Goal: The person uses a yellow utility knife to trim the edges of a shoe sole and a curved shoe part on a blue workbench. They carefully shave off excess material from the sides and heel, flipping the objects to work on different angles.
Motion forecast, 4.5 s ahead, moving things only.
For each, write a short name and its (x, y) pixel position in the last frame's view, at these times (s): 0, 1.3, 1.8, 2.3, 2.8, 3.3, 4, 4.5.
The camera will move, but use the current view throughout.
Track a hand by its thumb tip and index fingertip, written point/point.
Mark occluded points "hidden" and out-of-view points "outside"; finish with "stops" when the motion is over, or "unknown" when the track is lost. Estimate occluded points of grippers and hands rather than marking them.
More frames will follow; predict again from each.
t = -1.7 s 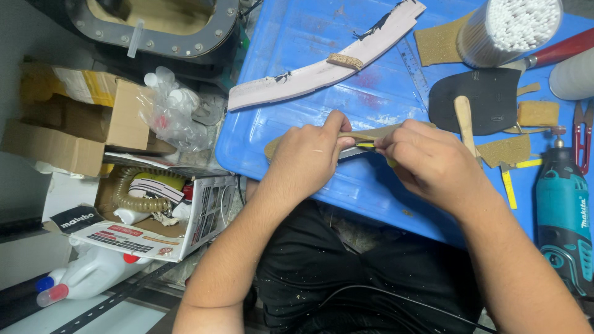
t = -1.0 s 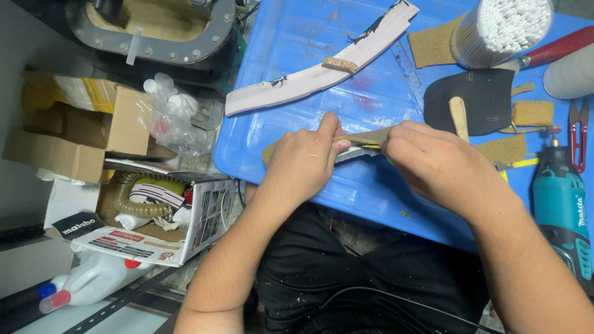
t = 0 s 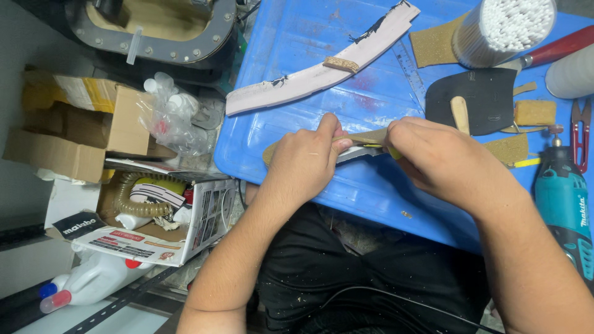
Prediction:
layered tan and white shoe sole: (353, 144) (361, 140) (406, 98) (390, 109) (383, 101) (376, 104) (409, 114) (411, 118)
thin yellow utility knife: (372, 146) (423, 166) hidden hidden hidden hidden hidden hidden
small yellow-capped tube: (394, 152) (450, 164) (435, 146) (418, 126) (401, 105) (393, 105) (430, 83) (420, 81)
left hand: (349, 140)/(334, 133) (347, 146)/(347, 138) (375, 154)/(376, 118) (359, 138)/(345, 142) (358, 140)/(348, 141) (363, 145)/(347, 131) (402, 146)/(396, 103) (419, 212)/(470, 151)
right hand: (397, 158)/(400, 149) (437, 178)/(449, 165) (376, 141)/(395, 94) (374, 138)/(396, 74) (373, 126)/(387, 103) (371, 126)/(381, 107) (416, 91)/(418, 85) (415, 79)/(409, 86)

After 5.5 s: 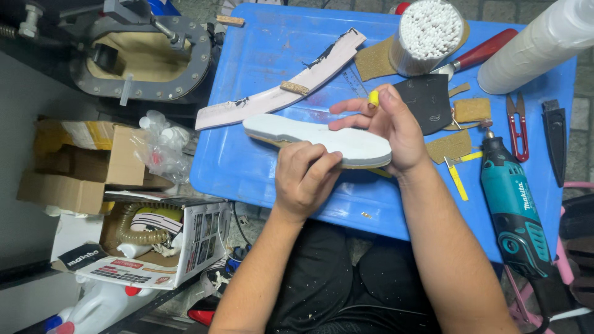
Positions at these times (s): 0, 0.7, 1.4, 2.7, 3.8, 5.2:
layered tan and white shoe sole: (317, 139) (312, 140) (318, 142) (327, 181) (333, 188) (321, 191)
thin yellow utility knife: (380, 173) hidden hidden (363, 152) (366, 178) hidden
small yellow-capped tube: (373, 99) (374, 104) (384, 96) (400, 147) (411, 187) (408, 182)
left hand: (341, 164)/(339, 155) (386, 162)/(374, 150) (341, 136)/(325, 110) (356, 192)/(311, 152) (348, 186)/(322, 167) (326, 162)/(306, 148)
right hand: (388, 90)/(368, 101) (387, 103)/(373, 114) (366, 100)/(377, 97) (378, 157)/(398, 149) (380, 181)/(407, 186) (376, 170)/(407, 173)

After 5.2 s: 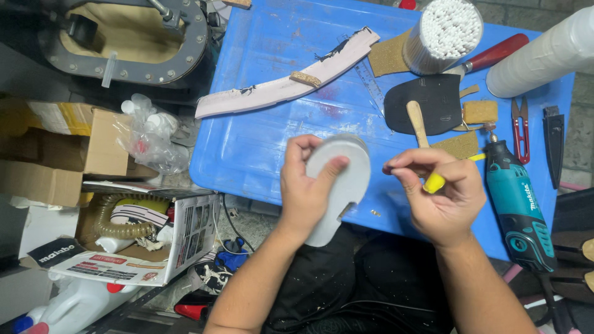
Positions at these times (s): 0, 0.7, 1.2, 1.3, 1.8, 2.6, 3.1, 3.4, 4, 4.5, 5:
layered tan and white shoe sole: (336, 188) (289, 152) (292, 153) (292, 152) (288, 153) (283, 150) stops
thin yellow utility knife: hidden (385, 161) (387, 163) (387, 162) (382, 164) (379, 174) (378, 171) (379, 171) (385, 174) (393, 170) (378, 171)
small yellow-capped tube: (433, 183) (410, 168) (407, 168) (406, 167) (400, 169) (390, 173) (388, 177) (392, 180) (399, 182) (410, 180) (395, 183)
left hand: (343, 159)/(320, 143) (310, 164)/(245, 136) (361, 189)/(357, 178) (359, 194)/(359, 181) (354, 180)/(351, 168) (363, 185)/(350, 167) (365, 184)/(353, 164) stops
right hand: (398, 169)/(433, 173) (390, 169)/(405, 168) (388, 170)/(404, 169) (391, 167)/(404, 167) (387, 168)/(400, 169) (384, 178)/(391, 172) (383, 178)/(390, 175) (383, 178)/(393, 176) (386, 176)/(400, 182) (394, 173)/(409, 179) (380, 175)/(395, 181)

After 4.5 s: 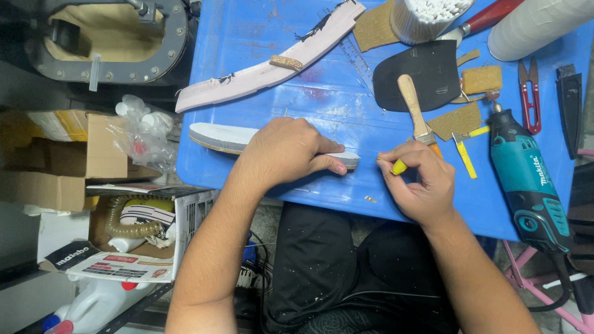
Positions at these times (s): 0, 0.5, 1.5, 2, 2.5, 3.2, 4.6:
layered tan and white shoe sole: (258, 142) (259, 142) (276, 164) (278, 162) (270, 162) stops
thin yellow utility knife: (379, 159) (363, 161) (378, 147) (375, 150) (365, 169) (354, 177) (364, 173)
small yellow-capped tube: (398, 168) (382, 172) (397, 152) (393, 149) (382, 171) (373, 181) (389, 178)
left hand: (346, 176)/(337, 152) (347, 174)/(337, 152) (344, 193)/(343, 179) (347, 183)/(343, 176) (342, 168)/(336, 162) stops
right hand: (381, 161)/(396, 166) (366, 165)/(382, 170) (382, 153)/(397, 153) (381, 156)/(393, 152) (370, 174)/(384, 172) (359, 182)/(375, 182) (370, 176)/(389, 177)

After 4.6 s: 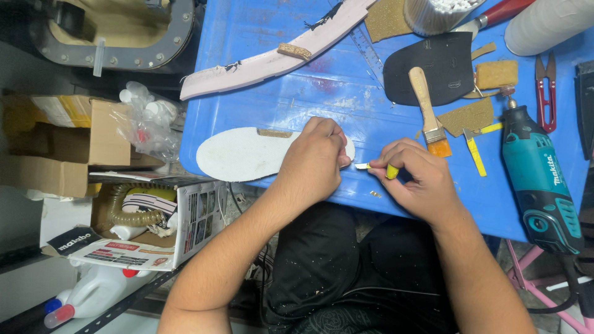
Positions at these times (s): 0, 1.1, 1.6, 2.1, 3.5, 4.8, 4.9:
layered tan and white shoe sole: (274, 153) (273, 152) (276, 153) (288, 161) (309, 266) (317, 242) (317, 241)
thin yellow utility knife: (367, 166) (363, 161) (376, 148) (394, 157) (394, 157) (355, 173) (350, 173)
small yellow-capped tube: (392, 172) (387, 164) (391, 154) hidden (333, 208) (381, 174) (377, 172)
left hand: (346, 159)/(341, 154) (345, 158)/(341, 150) (348, 172)/(347, 160) (358, 184)/(341, 179) (321, 233)/(317, 245) (322, 184)/(313, 200) (320, 184)/(315, 195)
right hand: (372, 169)/(391, 171) (369, 165)/(386, 167) (386, 154)/(394, 152) (348, 212)/(360, 161) (327, 221)/(329, 208) (363, 177)/(376, 172) (356, 181)/(372, 174)

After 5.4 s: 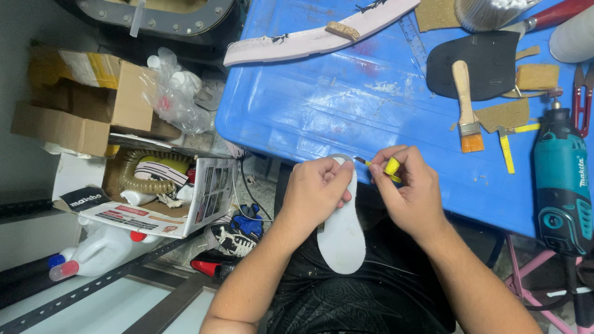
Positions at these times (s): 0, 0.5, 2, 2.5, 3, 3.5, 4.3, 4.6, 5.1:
layered tan and white shoe sole: (342, 217) (343, 217) (344, 220) (343, 220) (344, 220) (346, 220) (399, 150) (341, 107) (353, 116)
thin yellow utility knife: (367, 163) (362, 166) (362, 175) (363, 179) (382, 168) (397, 152) stops
small yellow-capped tube: (392, 167) (389, 171) (380, 186) (379, 188) (408, 172) (413, 153) (427, 156) (415, 161) (414, 159)
left hand: (352, 168)/(347, 184) (352, 169)/(351, 184) (348, 177)/(347, 190) (348, 179)/(344, 193) (344, 177)/(343, 192) (369, 187)/(336, 149) (359, 195)/(366, 154) (317, 139)/(315, 93) (365, 159)/(364, 92)
right hand: (375, 167)/(388, 167) (371, 172)/(386, 174) (367, 183)/(382, 187) (370, 190)/(379, 187) (388, 173)/(405, 173) (396, 154)/(414, 149) (392, 173)/(419, 154) (395, 163)/(411, 152) (402, 162)/(409, 152)

